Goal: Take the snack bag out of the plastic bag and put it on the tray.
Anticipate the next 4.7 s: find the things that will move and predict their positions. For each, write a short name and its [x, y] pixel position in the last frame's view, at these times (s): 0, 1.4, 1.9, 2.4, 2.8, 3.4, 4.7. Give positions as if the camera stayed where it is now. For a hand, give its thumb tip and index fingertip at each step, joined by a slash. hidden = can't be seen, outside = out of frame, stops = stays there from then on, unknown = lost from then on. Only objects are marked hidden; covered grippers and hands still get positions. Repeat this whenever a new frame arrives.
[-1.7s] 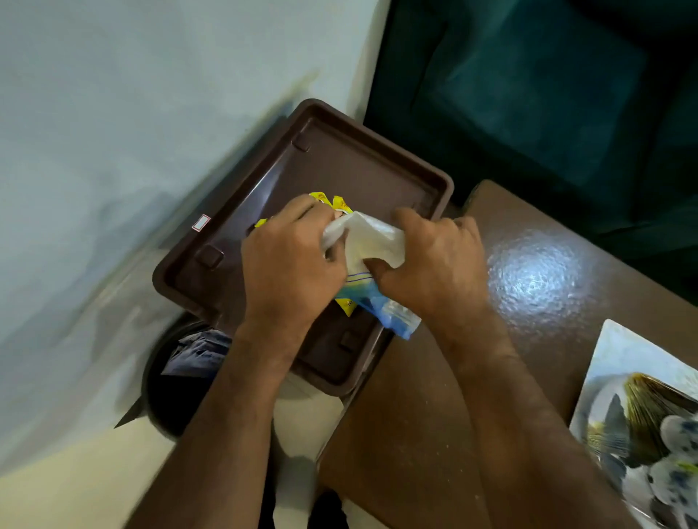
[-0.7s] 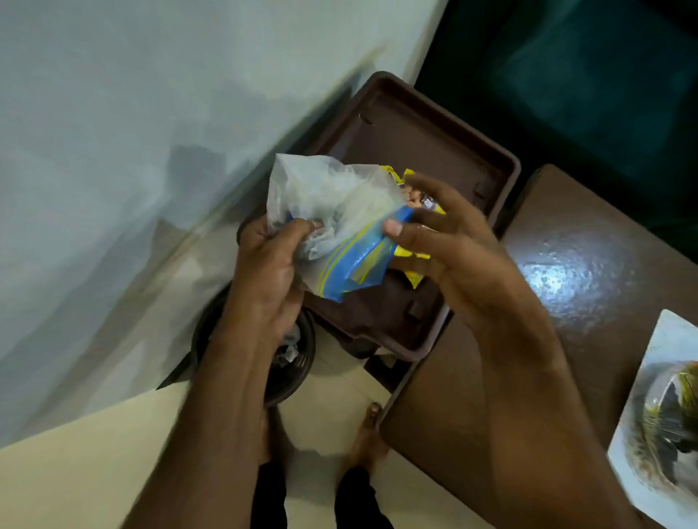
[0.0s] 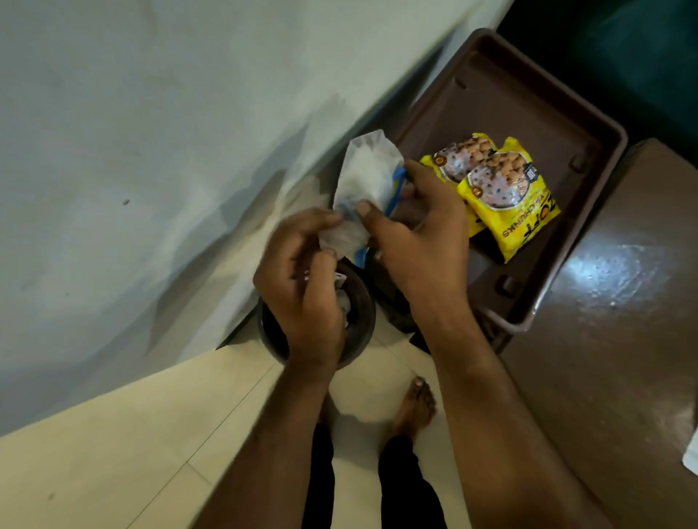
clear plastic zip bag with blue strip: [366, 191] [344, 296] [339, 314] stops
yellow Zoff soya chunks packet: [456, 170] [456, 170] [456, 170] [467, 172] [457, 171] [462, 188] [444, 174]
yellow Zoff soya chunks packet: [509, 196] [509, 196] [509, 196] [494, 205] [504, 198] [527, 190] [519, 171]
left hand: [325, 249]/[331, 219] [365, 304]/[341, 264] [471, 214]/[458, 179] [462, 173]/[442, 161] [445, 170]/[445, 161] [465, 152]/[465, 161] [457, 214]/[414, 212]
right hand: [362, 201]/[391, 164] [351, 322]/[364, 274] [503, 220]/[532, 180] [493, 198]/[531, 170] [507, 187]/[536, 179] [553, 158]/[548, 165] [535, 198]/[534, 220]

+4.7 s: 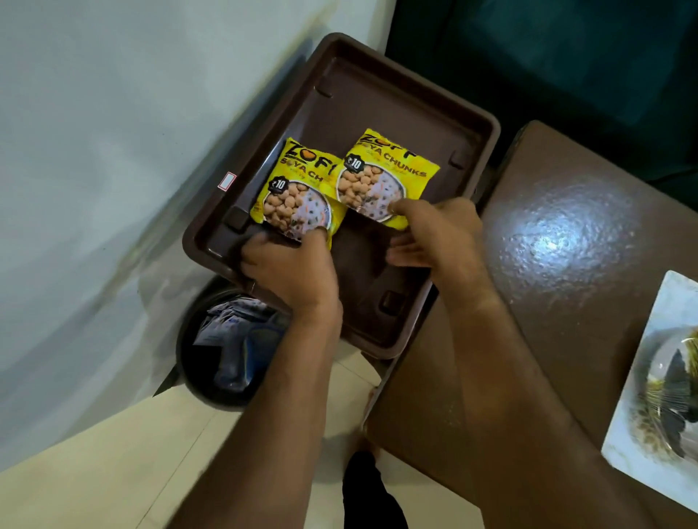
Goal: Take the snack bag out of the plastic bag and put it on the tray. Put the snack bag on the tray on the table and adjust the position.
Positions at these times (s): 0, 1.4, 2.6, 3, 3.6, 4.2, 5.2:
yellow Zoff soya chunks packet: [299, 194] [353, 215] [677, 367] outside outside outside outside
yellow Zoff soya chunks packet: [382, 179] [457, 197] outside outside outside outside outside
left hand: [317, 235]/[280, 238] [362, 194]/[356, 192] outside/[673, 339] outside outside outside/[689, 356] outside
right hand: [396, 207]/[402, 229] [452, 215]/[466, 189] outside outside outside outside outside

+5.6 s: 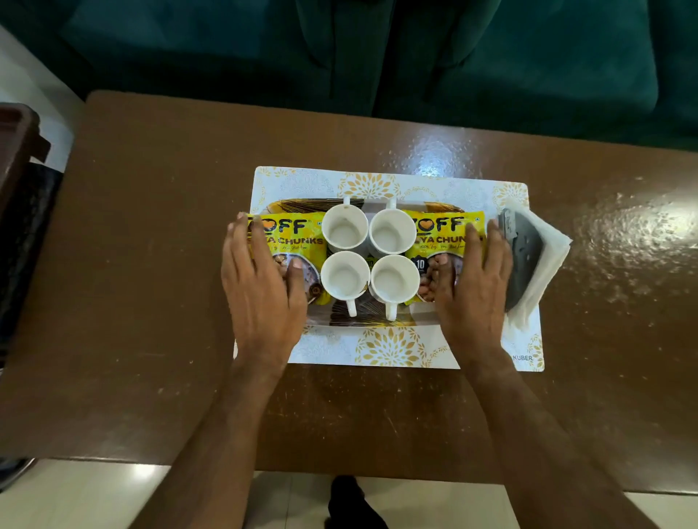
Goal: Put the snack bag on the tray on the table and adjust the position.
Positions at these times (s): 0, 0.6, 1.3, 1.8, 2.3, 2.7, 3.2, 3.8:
yellow Zoff soya chunks packet: [288, 256] [283, 253] [283, 249] [274, 251] stops
left hand: [290, 258]/[252, 219] [271, 270]/[247, 249] [267, 269]/[241, 243] [359, 290]/[328, 249] [354, 292]/[332, 247] [354, 294]/[332, 247] [347, 278]/[319, 232] [322, 223]/[321, 200]
right hand: [451, 256]/[476, 226] [455, 274]/[485, 250] [454, 272]/[483, 246] [374, 290]/[411, 254] [380, 288]/[409, 256] [380, 287]/[410, 253] [391, 270]/[418, 239] [416, 221]/[408, 223]

